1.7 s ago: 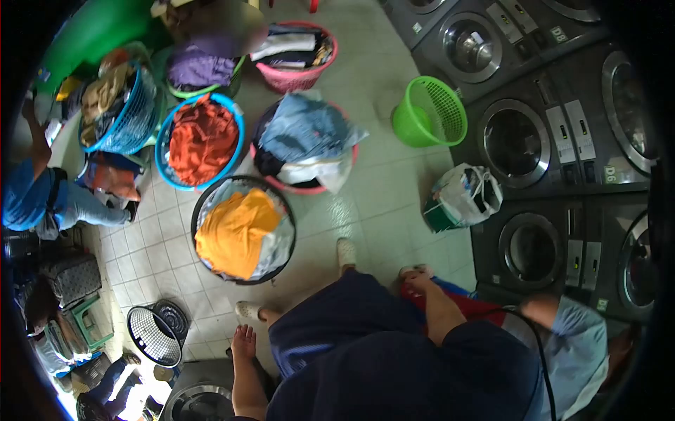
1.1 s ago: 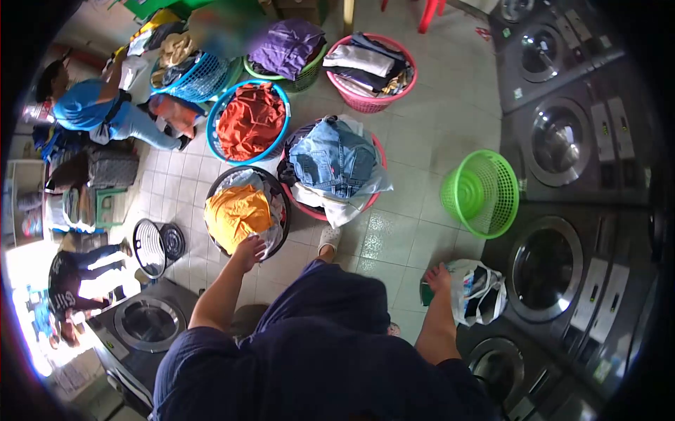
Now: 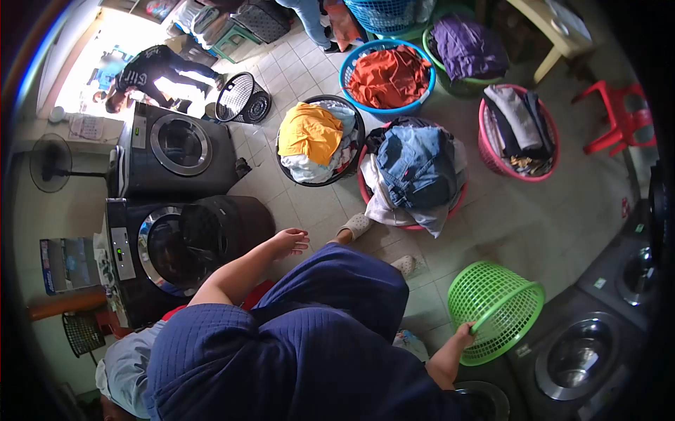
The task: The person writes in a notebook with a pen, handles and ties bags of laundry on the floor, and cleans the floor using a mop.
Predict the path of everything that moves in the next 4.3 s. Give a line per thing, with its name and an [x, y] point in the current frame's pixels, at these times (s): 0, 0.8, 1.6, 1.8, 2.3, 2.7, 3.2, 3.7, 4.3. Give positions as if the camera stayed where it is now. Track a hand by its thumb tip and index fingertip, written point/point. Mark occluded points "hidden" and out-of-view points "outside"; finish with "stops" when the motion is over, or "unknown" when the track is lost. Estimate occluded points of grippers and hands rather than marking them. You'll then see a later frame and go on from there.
green perforated plastic laundry basket: [494, 313] [564, 205] [288, 66] [289, 55] [466, 85] [558, 261] [517, 314] [493, 300] [474, 279]
left hand: [304, 233]/[308, 234] [241, 233]/[247, 231] [220, 258]/[225, 257] [220, 249]/[225, 248] [225, 242]/[228, 240] [267, 254]/[270, 251] [313, 246]/[316, 244] [311, 247]/[314, 245] [287, 233]/[292, 231]
right hand: [476, 332]/[479, 329] [486, 257]/[485, 244] [290, 135]/[289, 130] [293, 134]/[293, 128] [421, 197]/[420, 184] [504, 293]/[505, 285] [487, 317]/[488, 313] [469, 305]/[470, 300] [543, 296]/[536, 289]

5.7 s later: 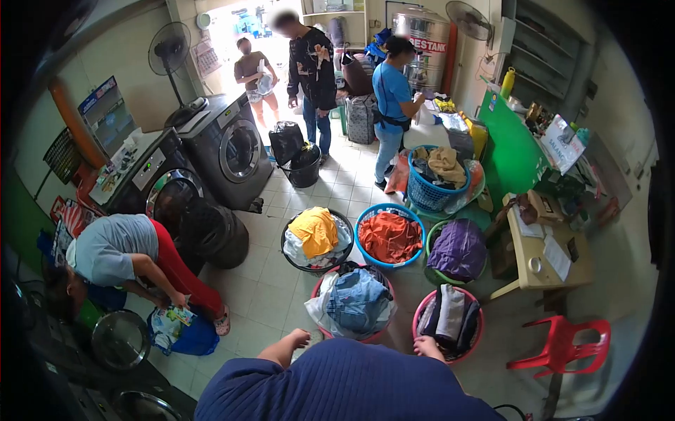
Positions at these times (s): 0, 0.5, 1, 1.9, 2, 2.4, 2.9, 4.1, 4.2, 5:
left hand: [311, 334]/[313, 335] [329, 326]/[331, 325] [327, 331]/[329, 329] [330, 331]/[331, 328] [330, 332]/[331, 329] [329, 332]/[331, 329] [333, 312]/[332, 306] [324, 322]/[326, 316] [326, 326]/[329, 321] [342, 262]/[329, 229]
right hand: [415, 344]/[414, 342] [405, 363]/[403, 362] [417, 357]/[416, 356] [420, 359]/[416, 358] [420, 360]/[417, 358] [420, 360]/[417, 359] [421, 358]/[418, 356] [421, 356]/[418, 353] stops

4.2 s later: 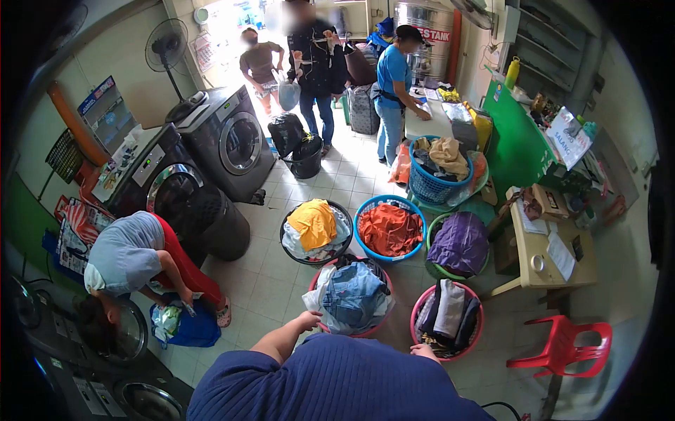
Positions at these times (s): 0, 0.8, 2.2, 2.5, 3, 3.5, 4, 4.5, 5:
left hand: [319, 321]/[322, 315] [332, 259]/[317, 225] [320, 343]/[319, 338] [315, 342]/[314, 337] [318, 341]/[319, 336] [312, 342]/[316, 340] [323, 339]/[323, 336] [303, 328]/[307, 326] [305, 328]/[311, 328]
right hand: [413, 352]/[410, 349] [414, 351]/[412, 348] [410, 355]/[407, 352] [414, 359]/[410, 357] [409, 354]/[409, 352] [413, 346]/[409, 346] [410, 364]/[408, 362] [405, 355]/[404, 352] [391, 357]/[389, 354]

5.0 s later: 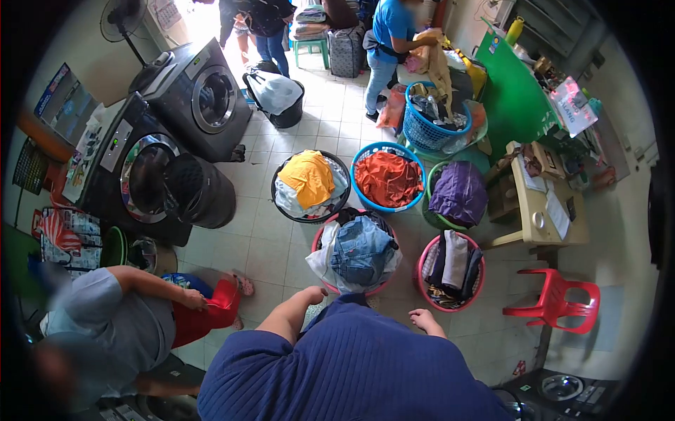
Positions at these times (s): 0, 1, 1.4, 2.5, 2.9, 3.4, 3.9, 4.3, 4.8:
left hand: [321, 297]/[327, 296] [333, 285]/[334, 284] [327, 284]/[332, 283] [341, 289]/[345, 287] [354, 283]/[359, 284] [319, 272]/[326, 272] [217, 237]/[225, 234] [221, 251]/[225, 250] [209, 234]/[211, 233]
right hand: [412, 318]/[409, 314] [415, 317]/[412, 314] [416, 322]/[412, 319] [425, 317]/[421, 314] [432, 322]/[428, 320] [429, 284]/[424, 282] [316, 241]/[315, 240] [305, 231]/[305, 231] [315, 240]/[315, 239]

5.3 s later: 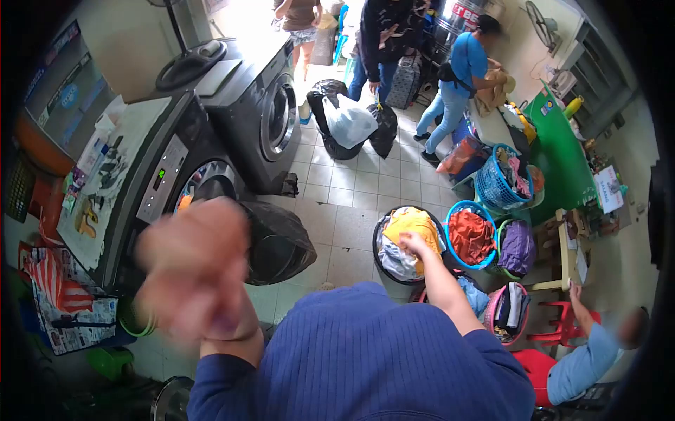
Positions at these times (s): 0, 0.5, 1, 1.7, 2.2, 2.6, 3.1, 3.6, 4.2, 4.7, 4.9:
right hand: [400, 240]/[398, 237] [356, 179]/[358, 163] [386, 282]/[384, 280] [381, 293]/[378, 290] [384, 311]/[381, 307] [375, 299]/[372, 295] [388, 311]/[386, 306] [381, 309]/[379, 304] stops

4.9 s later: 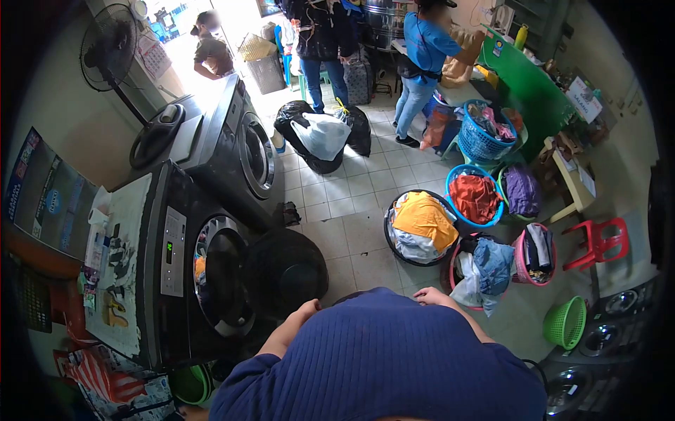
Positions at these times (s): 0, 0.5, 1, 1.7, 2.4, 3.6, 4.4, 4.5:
left hand: [324, 313]/[320, 308] [323, 309]/[321, 305] [324, 308]/[321, 304] [326, 308]/[324, 305] [327, 308]/[325, 305] [148, 225]/[134, 234] unknown
right hand: [417, 300]/[414, 297] [416, 298]/[412, 294] [419, 298]/[416, 294] [419, 297]/[416, 294] [419, 298]/[416, 295] [411, 286]/[409, 284] [397, 285]/[394, 283] [399, 285]/[397, 283]

